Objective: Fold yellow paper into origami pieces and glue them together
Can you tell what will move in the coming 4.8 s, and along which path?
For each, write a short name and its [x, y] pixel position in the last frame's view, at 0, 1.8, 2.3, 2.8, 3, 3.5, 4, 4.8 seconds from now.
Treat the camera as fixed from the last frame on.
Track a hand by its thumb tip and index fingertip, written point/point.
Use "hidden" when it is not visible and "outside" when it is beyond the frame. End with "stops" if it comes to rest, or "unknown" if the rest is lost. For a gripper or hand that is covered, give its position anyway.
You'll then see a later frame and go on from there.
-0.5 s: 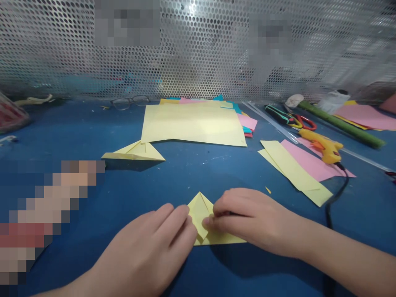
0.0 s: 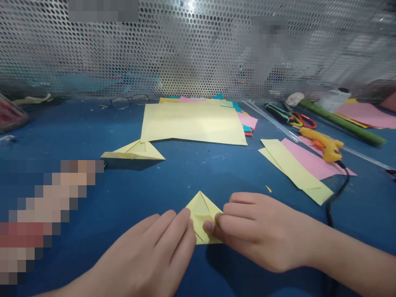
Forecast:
folded yellow paper triangle: [201, 222] [204, 225] [209, 227] [207, 227] stops
yellow hot glue gun: [325, 144] [325, 144] [334, 140] [343, 114] [347, 101] [272, 162] [245, 187] [250, 195]
right hand: [216, 228]/[228, 243] [243, 225]/[226, 236] [309, 135]/[315, 129] unknown

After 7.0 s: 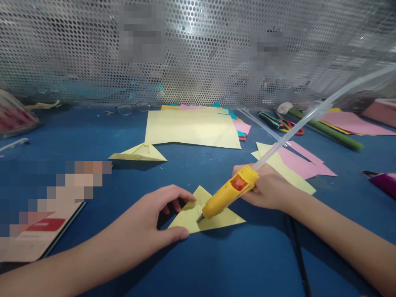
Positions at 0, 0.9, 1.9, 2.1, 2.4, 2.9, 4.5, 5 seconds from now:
yellow hot glue gun: [233, 189] [238, 182] [245, 181] [240, 185] [235, 188] [243, 185] [321, 143] [321, 151]
right hand: [235, 184]/[241, 189] [243, 179]/[249, 187] [245, 178]/[248, 182] [243, 179]/[246, 182] [237, 179]/[238, 186] [244, 173]/[253, 183] [304, 137]/[305, 133] [254, 154]/[255, 144]

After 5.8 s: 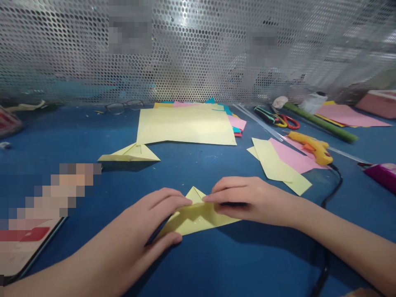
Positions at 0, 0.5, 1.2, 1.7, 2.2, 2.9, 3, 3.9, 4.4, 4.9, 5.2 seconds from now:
folded yellow paper triangle: [197, 214] [197, 210] [196, 211] [194, 211] [194, 211] [200, 211] [199, 211] [199, 211] [200, 210] [201, 215] [195, 237]
left hand: [179, 226]/[192, 206] [153, 244]/[196, 222] [152, 258]/[196, 225] [177, 255]/[198, 235] [180, 262]/[198, 230] [186, 264]/[205, 227] [183, 266]/[205, 227] [182, 263]/[208, 225] [179, 263]/[207, 226] [174, 246]/[202, 236] [174, 240]/[182, 254]
right hand: [218, 210]/[203, 207] [219, 209]/[207, 216] [220, 205]/[207, 219] [217, 210]/[200, 219] [214, 216]/[196, 221] [232, 185]/[216, 203] [229, 188]/[215, 206] [226, 186]/[221, 193] [215, 202]/[220, 186] [219, 178]/[216, 172] [235, 152]/[224, 155]

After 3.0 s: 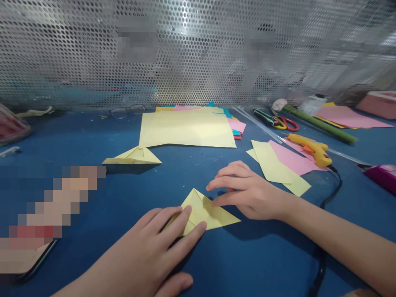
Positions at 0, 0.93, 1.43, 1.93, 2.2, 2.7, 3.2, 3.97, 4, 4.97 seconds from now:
folded yellow paper triangle: [199, 212] [200, 212] [200, 211] [201, 216] [195, 237] [158, 188] [121, 142] [130, 151] [130, 152] [134, 156]
left hand: [184, 266]/[205, 227] [183, 263]/[208, 226] [180, 263]/[207, 227] [175, 246]/[201, 236] [175, 240]/[183, 253] [147, 184]/[151, 197] [115, 145]/[116, 136] [124, 164]/[126, 152] [124, 163]/[126, 152] [131, 164]/[134, 153]
right hand: [227, 190]/[214, 207] [225, 188]/[220, 194] [215, 204]/[219, 188] [218, 180]/[215, 175] [234, 155]/[223, 157] [239, 145]/[240, 136] [206, 140]/[207, 129] [189, 141]/[189, 131] [189, 142]/[190, 132] unknown

